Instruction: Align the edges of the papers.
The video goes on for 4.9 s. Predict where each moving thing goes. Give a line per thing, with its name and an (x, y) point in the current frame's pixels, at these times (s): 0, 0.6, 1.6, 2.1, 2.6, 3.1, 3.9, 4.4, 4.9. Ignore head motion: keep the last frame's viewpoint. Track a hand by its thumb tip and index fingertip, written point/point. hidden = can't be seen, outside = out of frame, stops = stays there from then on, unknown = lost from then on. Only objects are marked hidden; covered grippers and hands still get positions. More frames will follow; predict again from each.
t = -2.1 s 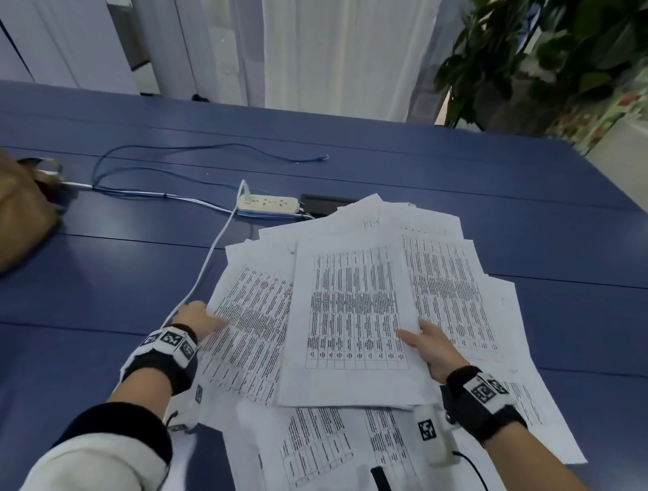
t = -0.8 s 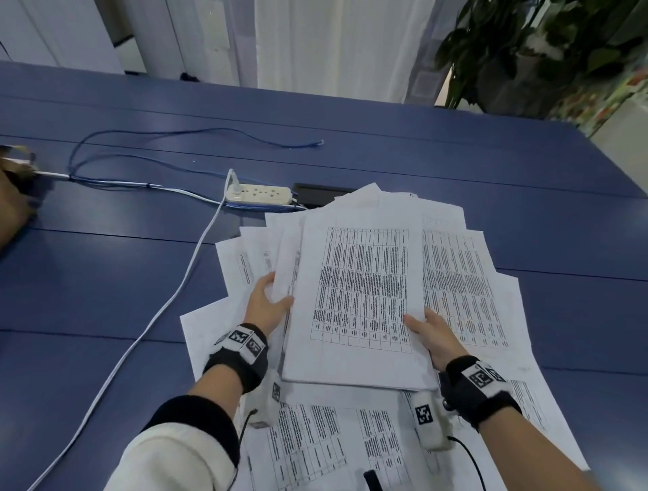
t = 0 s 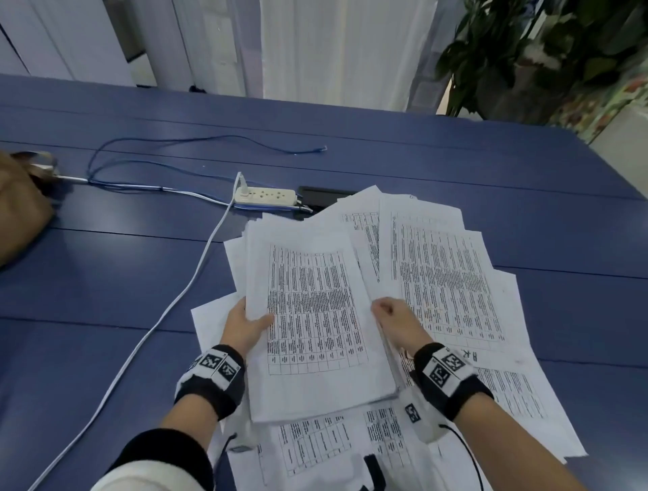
stack of printed papers: (312, 316) (306, 310) (310, 314) (315, 293) (348, 318) (360, 245) (384, 231) (393, 240) (378, 241)
left hand: (272, 317)/(267, 299) (261, 318)/(259, 306) (268, 322)/(265, 311) (271, 304)/(268, 295) (313, 305)/(297, 298) (295, 244)/(288, 224) (330, 194)/(292, 158) (351, 133)/(337, 115) (357, 191)/(294, 114)
right hand: (372, 305)/(371, 300) (391, 316)/(389, 302) (405, 377)/(411, 352) (409, 314)/(415, 303) (393, 319)/(395, 302) (418, 266)/(425, 247) (444, 190)/(478, 162) (468, 188)/(485, 160) (419, 219)/(439, 194)

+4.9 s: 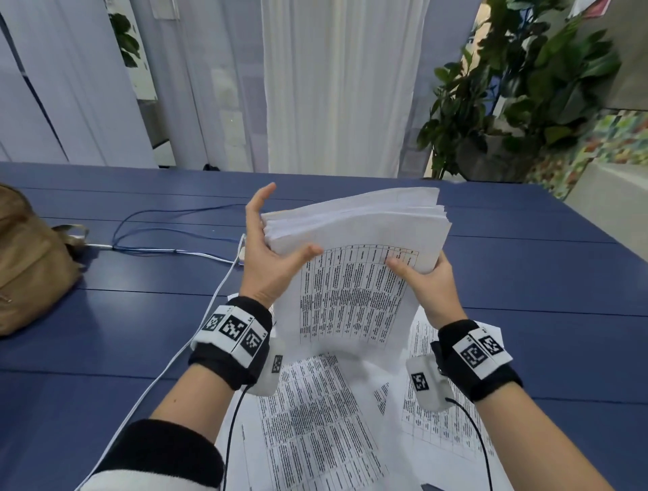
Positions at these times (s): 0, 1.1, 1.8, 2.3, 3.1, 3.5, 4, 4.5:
stack of printed papers: (352, 281) (352, 290) (341, 266) (327, 301) (309, 374) (307, 358) (296, 346) (308, 329)
left hand: (327, 241)/(280, 190) (323, 279)/(306, 255) (309, 289)/(291, 275) (301, 312)/(297, 307) (280, 382)/(264, 381) (288, 359)/(260, 370) (273, 358)/(269, 361) (280, 335)/(258, 345)
right hand: (388, 263)/(403, 243) (394, 267)/(404, 244) (362, 291)/(372, 275) (367, 306)/(372, 302) (394, 378)/(406, 350) (423, 337)/(467, 329) (441, 349)/(462, 335) (414, 309)/(450, 303)

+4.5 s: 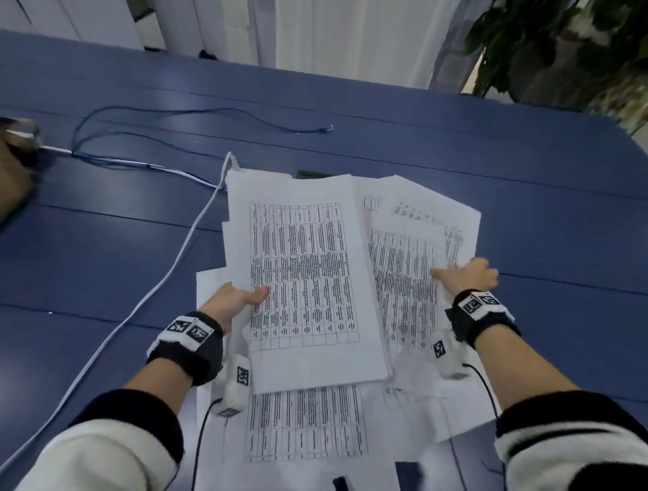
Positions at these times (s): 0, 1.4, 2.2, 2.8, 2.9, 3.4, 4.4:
stack of printed papers: (302, 277) (273, 302) (291, 313) (287, 308) (286, 313) (313, 321) (364, 269)
left hand: (267, 287)/(245, 286) (244, 312)/(225, 315) (258, 322)/(240, 323) (260, 321)/(238, 321) (260, 322)/(239, 319) (277, 317)/(255, 306) (310, 240)/(281, 213)
right hand: (431, 269)/(475, 266) (367, 313)/(410, 290) (375, 343)/(385, 328) (357, 342)/(352, 344) (368, 341)/(370, 326) (357, 326)/(370, 312) (435, 274)/(456, 244)

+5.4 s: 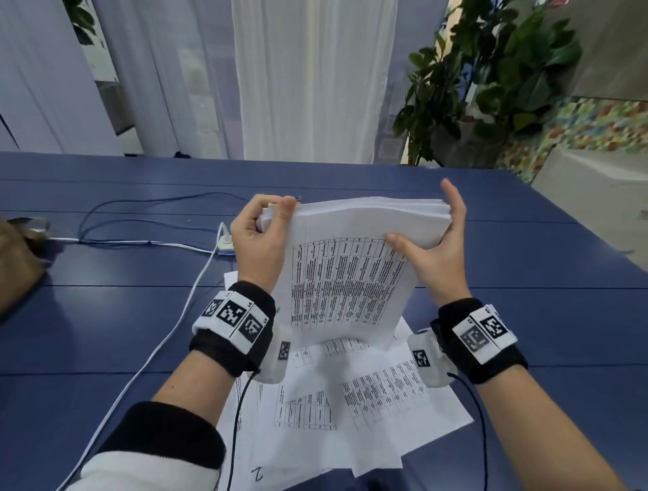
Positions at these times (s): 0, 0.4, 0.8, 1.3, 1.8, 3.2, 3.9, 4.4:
stack of printed papers: (346, 275) (346, 274) (347, 261) (342, 255) (334, 283) (403, 295) (377, 364) (361, 364)
left hand: (293, 190)/(289, 203) (305, 211)/(274, 191) (311, 250)/(301, 237) (311, 277)/(300, 269) (305, 295)/(300, 293) (307, 332)/(293, 322) (340, 369)/(320, 367) (321, 388)/(316, 365)
right hand: (388, 234)/(442, 184) (409, 210)/(422, 181) (375, 252)/(385, 238) (361, 273)/(373, 261) (372, 306)/(372, 301) (427, 329)/(425, 321) (419, 387)/(413, 376) (418, 374)/(429, 363)

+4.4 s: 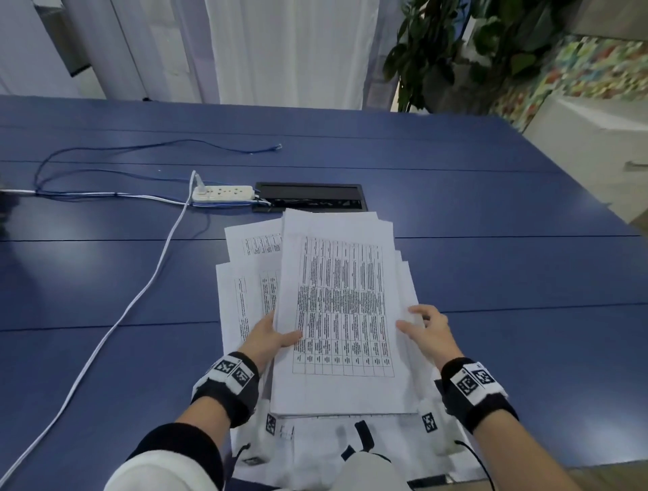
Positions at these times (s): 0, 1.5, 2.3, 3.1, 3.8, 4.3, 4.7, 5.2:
stack of printed papers: (342, 312) (332, 214) (326, 214) (347, 302) (364, 262) (327, 268) (366, 250) (355, 270)
left hand: (303, 335)/(298, 314) (296, 194)/(267, 171) (283, 217)/(279, 215) (262, 321)/(225, 313) (263, 249)/(255, 257) (273, 258)/(261, 258) (268, 253)/(264, 253) (286, 255)/(275, 258)
right hand: (398, 319)/(409, 309) (376, 198)/(386, 187) (359, 212)/(364, 209) (386, 289)/(388, 281) (399, 249)/(402, 249) (363, 248)/(374, 250) (403, 241)/(397, 241) (391, 248)/(411, 245)

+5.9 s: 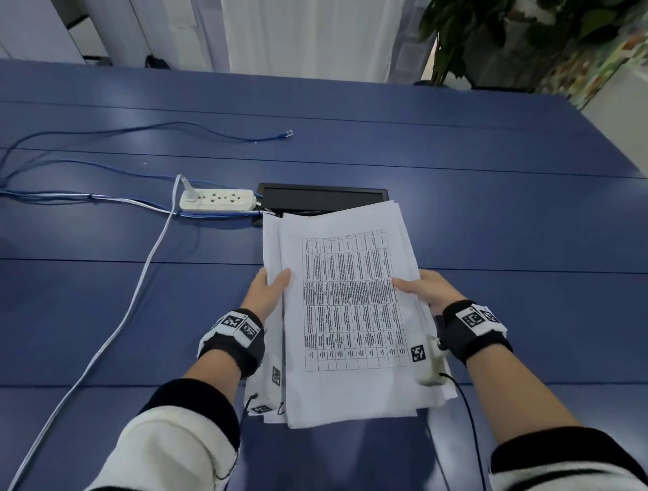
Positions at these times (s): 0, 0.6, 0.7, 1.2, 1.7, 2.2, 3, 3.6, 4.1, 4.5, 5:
stack of printed papers: (349, 309) (345, 303) (344, 302) (334, 245) (341, 268) (332, 267) (328, 266) (329, 284) (329, 264) (329, 288) (330, 308)
left hand: (289, 269)/(276, 267) (298, 291)/(292, 250) (293, 292)/(286, 244) (252, 250)/(204, 199) (260, 249)/(232, 225) (251, 245)/(214, 213) (267, 256)/(242, 239) (254, 204)/(202, 181) (263, 222)/(236, 185) (263, 212)/(219, 180) (239, 173)/(225, 184)
right hand: (389, 281)/(389, 276) (400, 294)/(400, 279) (414, 310)/(397, 285) (419, 266)/(442, 239) (415, 270)/(429, 250) (408, 274)/(419, 251) (391, 245)/(404, 224) (418, 216)/(448, 198) (414, 205)/(424, 188) (436, 205)/(462, 177) (435, 165)/(438, 158)

